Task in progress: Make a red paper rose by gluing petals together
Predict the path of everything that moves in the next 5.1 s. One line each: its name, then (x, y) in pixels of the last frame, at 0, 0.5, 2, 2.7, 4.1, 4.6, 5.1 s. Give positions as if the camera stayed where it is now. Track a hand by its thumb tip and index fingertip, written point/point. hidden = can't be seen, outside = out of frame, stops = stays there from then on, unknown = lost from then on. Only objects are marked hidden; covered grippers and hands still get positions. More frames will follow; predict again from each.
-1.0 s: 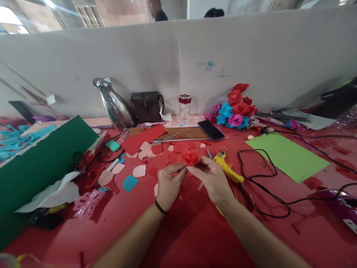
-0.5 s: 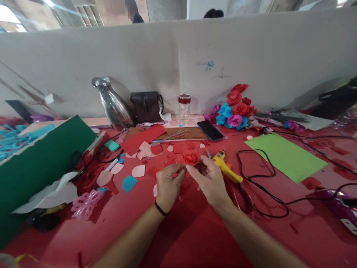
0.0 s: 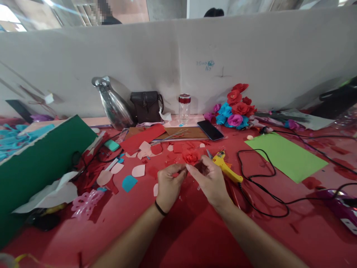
red paper rose: (190, 158) (190, 158) (193, 170) (185, 156) (187, 162) stops
left hand: (185, 169)/(190, 170) (185, 169)/(190, 167) (191, 173)/(191, 181) (190, 168)/(188, 171) (185, 167)/(187, 170) (182, 167)/(185, 166) (187, 167)/(190, 166)
right hand: (189, 166)/(193, 171) (187, 170)/(189, 165) (187, 177)/(185, 176) (187, 167)/(186, 164) (196, 159)/(193, 158) (194, 163)/(193, 157) (195, 165)/(194, 156)

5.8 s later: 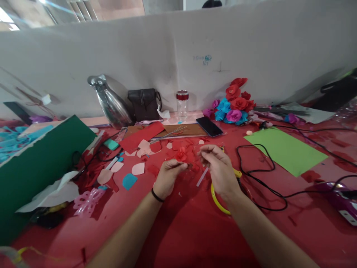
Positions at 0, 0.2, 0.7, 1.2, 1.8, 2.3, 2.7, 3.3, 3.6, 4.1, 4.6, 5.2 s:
red paper rose: (184, 156) (182, 155) (185, 154) (183, 153) (185, 156) (181, 157) (183, 159) (183, 159) (185, 158) (185, 158) (186, 158) (189, 162)
left hand: (189, 166)/(188, 166) (188, 165)/(186, 166) (190, 169)/(188, 170) (182, 160)/(180, 159) (184, 164)/(184, 159) (183, 161)/(182, 157) (185, 162)/(184, 159) (185, 163)/(183, 159) (186, 162)/(184, 160) (186, 163)/(184, 160) (187, 163)/(185, 162) (184, 164)/(185, 160)
right hand: (200, 154)/(200, 151) (190, 159)/(188, 157) (185, 162)/(186, 163) (185, 161)/(184, 162) (186, 163)/(184, 164) (190, 160)/(187, 157) (189, 160)/(190, 162) (191, 160)/(193, 156) (195, 157)/(195, 155) (192, 159)/(193, 156) (194, 158)/(196, 154) (197, 152)/(195, 158)

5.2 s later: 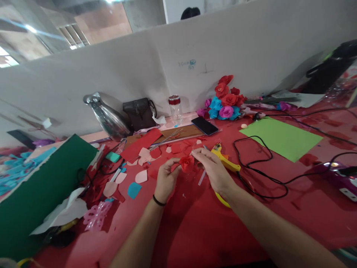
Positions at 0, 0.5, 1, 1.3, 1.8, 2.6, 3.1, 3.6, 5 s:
left hand: (183, 166)/(184, 162) (185, 166)/(185, 162) (186, 168)/(184, 162) (187, 170)/(186, 164) (189, 173)/(189, 168) (183, 165)/(180, 161) (181, 163)/(179, 159) (183, 164)/(181, 159) (185, 166)/(186, 164)
right hand: (192, 152)/(192, 159) (191, 158)/(191, 161) (193, 155)/(192, 160) (191, 160)/(190, 162) (191, 155)/(190, 160) (189, 160)/(189, 165) (188, 161)/(188, 167) (187, 162)/(186, 165) (185, 166)/(188, 167)

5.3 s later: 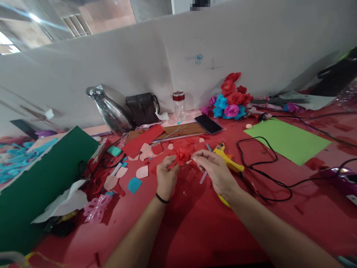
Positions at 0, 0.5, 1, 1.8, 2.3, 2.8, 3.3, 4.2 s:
red paper rose: (184, 156) (185, 158) (185, 158) (185, 158) (184, 157) (176, 156) (174, 153) (173, 156)
left hand: (181, 163)/(184, 160) (178, 167)/(184, 162) (178, 167)/(184, 163) (181, 167)/(185, 165) (183, 163)/(184, 162) (183, 161)/(180, 159) (182, 161)/(179, 159) (182, 162)/(178, 165)
right hand: (193, 158)/(194, 161) (190, 158)/(192, 164) (191, 157)/(193, 164) (192, 157)/(193, 162) (193, 161)/(194, 162) (188, 165)/(185, 160) (185, 167)/(180, 168) (183, 169)/(178, 169)

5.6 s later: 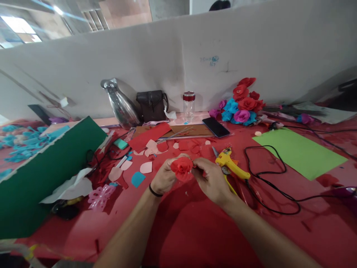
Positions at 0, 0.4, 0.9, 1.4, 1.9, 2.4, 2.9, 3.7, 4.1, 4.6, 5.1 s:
red paper rose: (182, 167) (184, 155) (181, 152) (142, 141) (168, 145) (171, 146) (177, 148) stops
yellow hot glue gun: (230, 164) (230, 164) (230, 164) (230, 164) (226, 160) (225, 160) (207, 155) (201, 160) (199, 162) stops
left hand: (191, 171)/(187, 174) (189, 161)/(186, 165) (188, 158)/(186, 162) (154, 144)/(152, 150) (172, 150)/(171, 155) (173, 152)/(171, 154) (178, 153)/(177, 157) (180, 155)/(178, 158) stops
right hand: (191, 168)/(188, 172) (190, 168)/(185, 169) (189, 170)/(185, 169) (192, 166)/(190, 169) (227, 165)/(228, 157) (227, 166)/(228, 161) (199, 163)/(204, 167) (194, 164)/(199, 168) stops

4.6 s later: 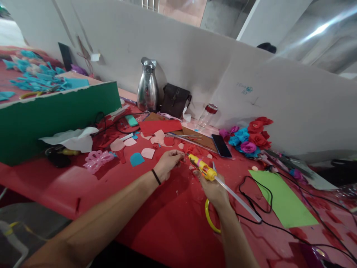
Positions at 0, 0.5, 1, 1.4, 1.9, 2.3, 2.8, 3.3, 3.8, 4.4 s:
red paper rose: (188, 150) (188, 150) (181, 146) (170, 132) (165, 131) (164, 131) (183, 138) (193, 144) stops
yellow hot glue gun: (204, 168) (206, 168) (203, 170) (216, 177) (228, 189) stops
red paper petal: hidden hidden hidden hidden hidden hidden (189, 151) (194, 158) (191, 159) (190, 160)
left hand: (184, 156)/(184, 158) (184, 156)/(184, 159) (180, 149)/(178, 151) (168, 139)/(166, 140) (166, 137)/(163, 138) (165, 136)/(160, 139) (182, 145)/(177, 146) (190, 152)/(187, 154) stops
right hand: (194, 170)/(196, 176) (196, 168)/(198, 175) (197, 172)/(202, 180) (212, 187)/(214, 182) (219, 166)/(217, 172) (188, 153)/(186, 153) (193, 155)/(191, 158) (194, 162)/(192, 162) stops

